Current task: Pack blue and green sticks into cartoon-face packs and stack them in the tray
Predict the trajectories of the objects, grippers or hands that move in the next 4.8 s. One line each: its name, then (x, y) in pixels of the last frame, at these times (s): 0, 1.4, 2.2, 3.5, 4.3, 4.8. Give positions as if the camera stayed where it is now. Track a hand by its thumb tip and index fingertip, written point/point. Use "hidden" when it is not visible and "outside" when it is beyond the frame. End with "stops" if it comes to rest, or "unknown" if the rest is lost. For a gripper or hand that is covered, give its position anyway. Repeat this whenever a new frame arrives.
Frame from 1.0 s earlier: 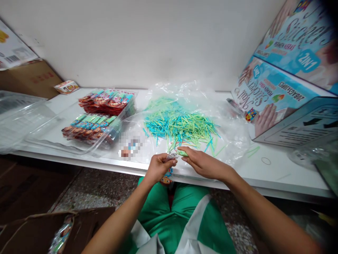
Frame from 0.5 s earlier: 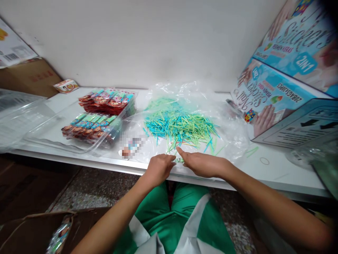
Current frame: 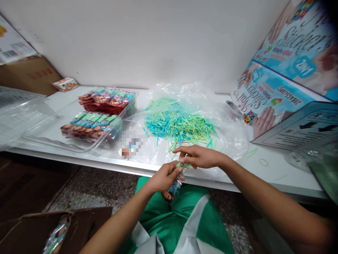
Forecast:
cartoon-face pack: (174, 184) (177, 178) (179, 179) stops
bunch of green sticks: (182, 165) (177, 160) (179, 162) (180, 163) (181, 165) (180, 167)
right hand: (182, 161)/(172, 154) (184, 159)/(183, 161) (184, 158)/(181, 155) (185, 159)/(181, 158) (185, 160)/(183, 159) (184, 160)/(180, 158)

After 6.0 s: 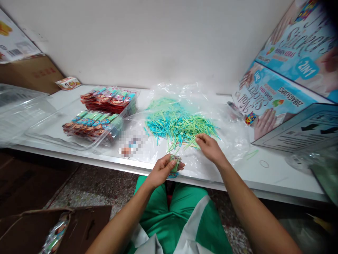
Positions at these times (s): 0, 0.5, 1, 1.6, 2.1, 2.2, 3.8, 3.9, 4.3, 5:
cartoon-face pack: (174, 168) (174, 165) (153, 152) (98, 118) (101, 126) hidden hidden hidden hidden hidden
bunch of green sticks: (175, 165) (173, 161) (149, 143) (100, 109) (105, 119) hidden hidden hidden hidden hidden
left hand: (177, 162)/(181, 163) (170, 158)/(172, 147) (150, 153)/(151, 151) (97, 114)/(95, 109) (106, 122)/(106, 117) (111, 121)/(112, 118) (171, 153)/(171, 154) stops
right hand: (197, 139)/(197, 138) (178, 154)/(178, 157) (162, 160)/(161, 162) (174, 157)/(174, 160) (175, 158)/(175, 160) (175, 158)/(174, 161) (218, 150)/(220, 152) (218, 147)/(220, 149) (206, 141)/(217, 140) (207, 147)/(216, 144)

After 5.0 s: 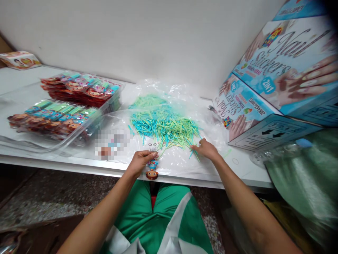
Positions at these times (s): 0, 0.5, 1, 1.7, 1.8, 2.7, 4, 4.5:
bunch of green sticks: (196, 150) (202, 143) (194, 147) (200, 138) (201, 138) (194, 143) hidden (188, 147)
right hand: (191, 147)/(199, 144) (201, 146)/(204, 143) (191, 147)/(196, 150) (199, 138)/(196, 139) (200, 139)/(196, 138) (191, 142)/(194, 144) unknown

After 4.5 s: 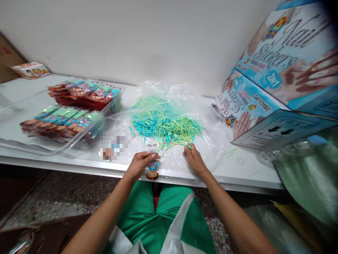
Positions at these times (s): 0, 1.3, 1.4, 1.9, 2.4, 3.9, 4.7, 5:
cartoon-face pack: (153, 163) (159, 173) (160, 174) (158, 177) (159, 167) (160, 189) (161, 191) (162, 194)
bunch of green sticks: (189, 147) (180, 152) (178, 152) (171, 157) (167, 163) (163, 164) (165, 166) (166, 168)
left hand: (156, 156)/(158, 155) (166, 163)/(166, 160) (167, 164)/(168, 161) (167, 164)/(168, 167) (165, 166)/(165, 169) (166, 166)/(169, 171) (167, 168)/(169, 173) (168, 169)/(170, 175)
right hand: (186, 148)/(186, 150) (179, 155)/(176, 157) (176, 156)/(173, 156) (170, 161)/(169, 163) (169, 170)/(163, 161) (170, 162)/(168, 163) stops

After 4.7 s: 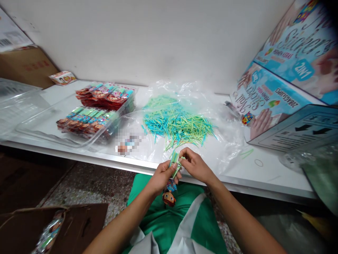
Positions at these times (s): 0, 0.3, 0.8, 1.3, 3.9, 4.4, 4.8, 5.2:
cartoon-face pack: (172, 186) (172, 188) (172, 187) (172, 186) (97, 126) hidden hidden hidden
bunch of green sticks: (175, 162) (176, 164) (176, 164) (177, 164) (101, 119) hidden hidden hidden
cartoon-face pack: hidden hidden hidden hidden hidden (131, 139) (125, 135) (128, 139)
left hand: (177, 164)/(179, 170) (178, 165)/(180, 171) (179, 165)/(182, 171) (180, 165)/(182, 172) (99, 124)/(102, 117) (136, 140)/(130, 134) (130, 135)/(124, 134) (130, 134)/(126, 137)
right hand: (181, 159)/(179, 158) (179, 157)/(177, 160) (179, 158)/(177, 157) (180, 158)/(178, 155) (181, 152)/(178, 150) (187, 156)/(183, 152) (191, 155)/(187, 152) (187, 157)/(182, 155)

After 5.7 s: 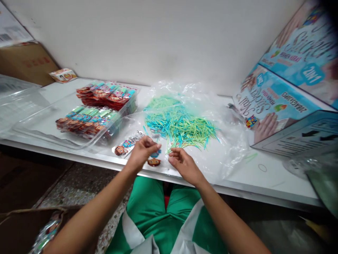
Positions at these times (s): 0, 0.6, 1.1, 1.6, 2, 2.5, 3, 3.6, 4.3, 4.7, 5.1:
cartoon-face pack: (155, 150) (165, 161) stops
bunch of green sticks: hidden hidden hidden hidden (200, 139) (204, 135) (208, 143) (211, 145) (198, 141) (204, 130) (207, 131)
left hand: (159, 145)/(151, 144) (170, 152)/(170, 153) (165, 152)/(167, 149) stops
right hand: (172, 159)/(173, 152) (194, 147)/(194, 151) (191, 131)/(198, 122) (199, 141)/(202, 139) (197, 138)/(202, 140) (201, 133)/(206, 140) (202, 135)/(200, 140) (207, 144)/(211, 146) (193, 138)/(199, 136) (201, 129)/(204, 133) (204, 130)/(202, 133)

